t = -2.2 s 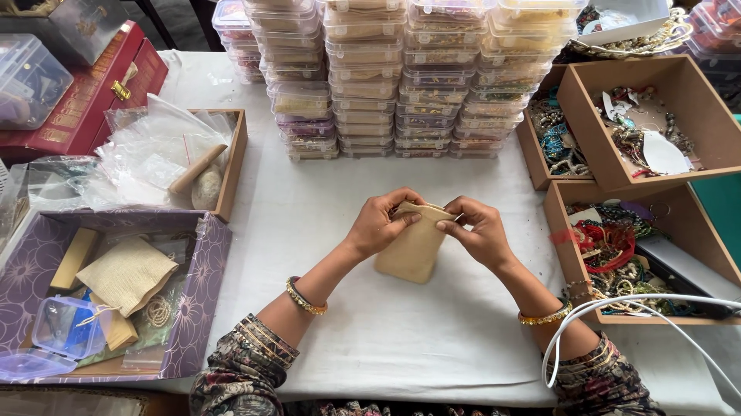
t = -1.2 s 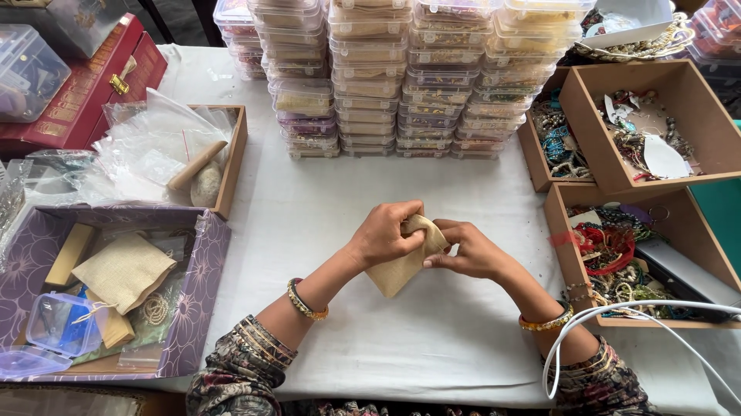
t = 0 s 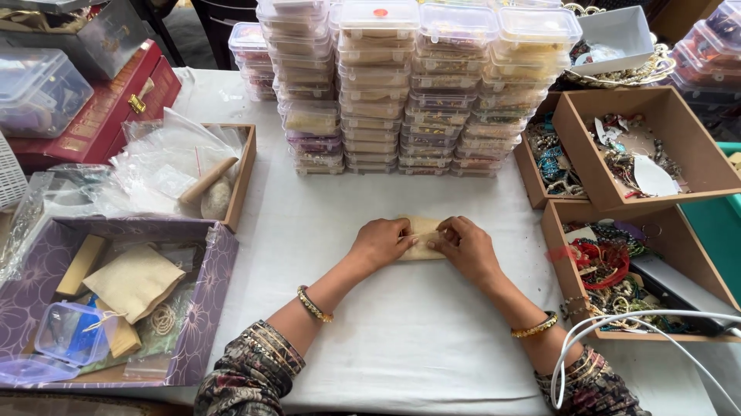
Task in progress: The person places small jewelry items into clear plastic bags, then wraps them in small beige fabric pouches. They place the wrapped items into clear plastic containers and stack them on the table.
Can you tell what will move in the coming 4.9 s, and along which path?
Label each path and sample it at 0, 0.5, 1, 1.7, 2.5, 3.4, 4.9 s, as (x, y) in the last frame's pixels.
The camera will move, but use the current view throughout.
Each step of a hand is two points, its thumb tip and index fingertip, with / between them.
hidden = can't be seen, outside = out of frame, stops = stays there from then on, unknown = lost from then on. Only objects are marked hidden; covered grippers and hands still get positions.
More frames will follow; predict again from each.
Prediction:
left hand: (417, 240)/(405, 240) (414, 239)/(407, 207) (412, 236)/(406, 224) (416, 234)/(410, 200) (415, 234)/(421, 199) (414, 229)/(421, 216) (98, 166)/(99, 154)
right hand: (429, 242)/(442, 233) (422, 248)/(440, 218) (433, 238)/(443, 229) (428, 233)/(440, 227) (427, 238)/(427, 221) (430, 232)/(423, 214) (432, 246)/(425, 234)

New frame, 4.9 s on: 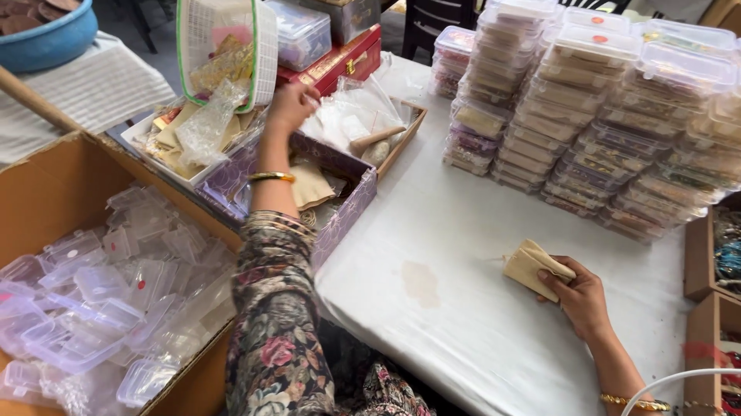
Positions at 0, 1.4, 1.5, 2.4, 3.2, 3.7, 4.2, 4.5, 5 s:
beige fabric drawstring pouch: (535, 270) (548, 267) (549, 268) (552, 259) (569, 259) (563, 263) (577, 269) (535, 287) (553, 278)
clear plastic container with red sticker: hidden hidden hidden (401, 183) (526, 257) (525, 256) (523, 263) (517, 259) (524, 268)
left hand: (315, 103)/(319, 96) (179, 281)/(154, 246) (180, 272)/(163, 246) (379, 178)/(373, 136) (501, 270)/(536, 228) (501, 271)/(525, 234) (502, 280)/(525, 239) (500, 274)/(521, 223) (496, 289)/(533, 227)
right hand: (542, 273)/(539, 261) (554, 267)/(555, 263) (554, 267)/(555, 262) (554, 263)/(555, 251) (581, 264)/(582, 253) (567, 266)/(567, 255) (585, 274)/(595, 263) (537, 299)/(538, 284) (560, 287)/(566, 273)

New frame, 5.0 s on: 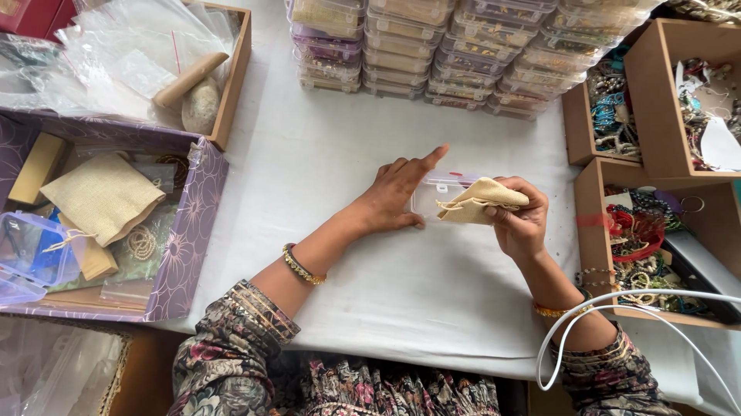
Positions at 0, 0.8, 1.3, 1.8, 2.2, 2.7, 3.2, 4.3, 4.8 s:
beige fabric drawstring pouch: (479, 202) (446, 204) (443, 204) (447, 199) (454, 199) stops
clear plastic container with red sticker: (446, 199) (454, 199) (452, 199) (454, 196) (459, 194) (457, 192) (460, 188) (457, 192) (456, 196)
left hand: (421, 229)/(446, 149) (421, 230)/(446, 147) (420, 221)/(447, 158) (420, 211)/(430, 183) (421, 216)/(429, 207) (431, 211)/(434, 205) (428, 208)/(437, 209) (431, 213)/(448, 214) (440, 213)/(443, 210)
right hand: (488, 211)/(491, 193) (463, 209)/(453, 203) (468, 223)/(448, 207) (467, 237)/(461, 218) (504, 204)/(493, 199) (479, 205)/(478, 201) (495, 207)/(478, 209) (490, 216)/(473, 214) (499, 218)/(479, 211)

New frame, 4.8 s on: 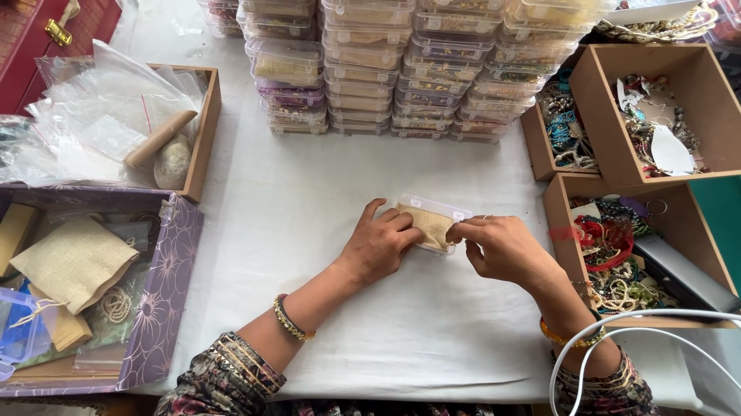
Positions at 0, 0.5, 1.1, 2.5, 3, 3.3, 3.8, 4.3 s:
left hand: (416, 243)/(417, 240) (414, 246)/(416, 237) (407, 229)/(406, 216) (408, 253)/(416, 213) (408, 257)/(416, 215) (293, 84)/(306, 49) (298, 96)/(306, 72) (313, 90)/(301, 74)
right hand: (472, 243)/(452, 238) (479, 249)/(449, 236) (440, 257)/(445, 236) (439, 263)/(434, 233) (438, 258)/(434, 229) (436, 259)/(433, 232) stops

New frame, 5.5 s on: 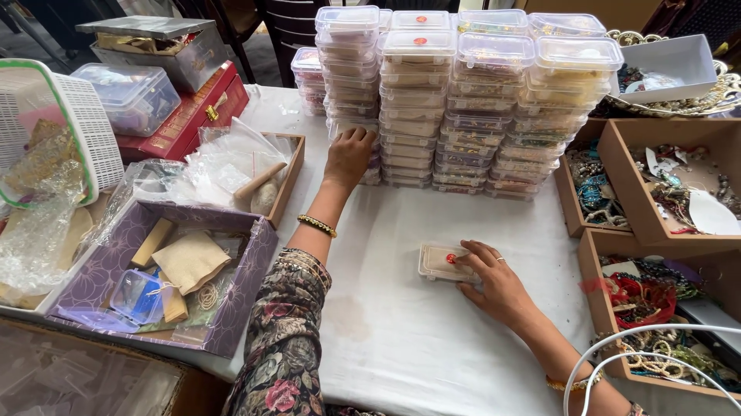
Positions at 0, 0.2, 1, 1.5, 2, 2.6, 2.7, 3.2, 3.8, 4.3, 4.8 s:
beige fabric drawstring pouch: (447, 262) (447, 262) (447, 262) (447, 262) (448, 264) (345, 124) (343, 120) (360, 124) (362, 116) stops
clear plastic container with red sticker: (448, 262) (448, 262) (448, 262) (448, 262) (449, 264) (347, 124) (344, 120) (361, 124) (362, 116) stops
left hand: (366, 146)/(369, 139) (366, 151)/(371, 136) (369, 149)/(373, 142) (368, 148)/(371, 139) (364, 152)/(372, 138) (351, 164)/(334, 132) (350, 166)/(333, 137) (352, 162)/(333, 128) (337, 157)/(318, 125) outside (196, 291)/(180, 241)
right hand: (458, 288)/(455, 261) (459, 289)/(456, 263) (459, 289)/(457, 261) (458, 288)/(456, 261) (459, 287)/(459, 260) (367, 144)/(354, 111) (362, 134)/(350, 105) (376, 125)/(376, 123) (435, 246)/(432, 213) (436, 259)/(433, 234) (438, 265)/(431, 239)

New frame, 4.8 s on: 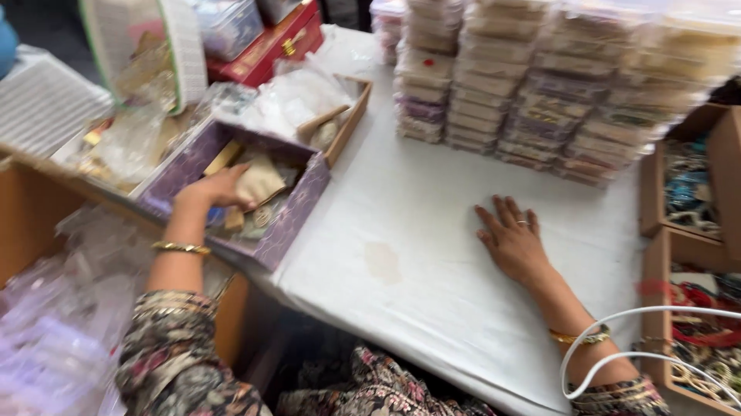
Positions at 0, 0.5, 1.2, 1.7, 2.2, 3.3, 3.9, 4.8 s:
flat beige fabric pouch: (259, 180) (279, 180) stops
green beaded jewelry strand: hidden hidden hidden outside outside (522, 222) stops
left hand: (254, 208)/(248, 162) (189, 165)/(192, 146) (498, 198)/(543, 162) (554, 301)/(586, 273) (549, 294)/(579, 268) (524, 219)/(539, 207) (513, 226)/(543, 222) (511, 227)/(535, 208)
right hand: (480, 231)/(478, 206) (489, 233)/(487, 208) outside outside outside (530, 252)/(537, 247) (738, 330)/outside (519, 244)/(520, 232)

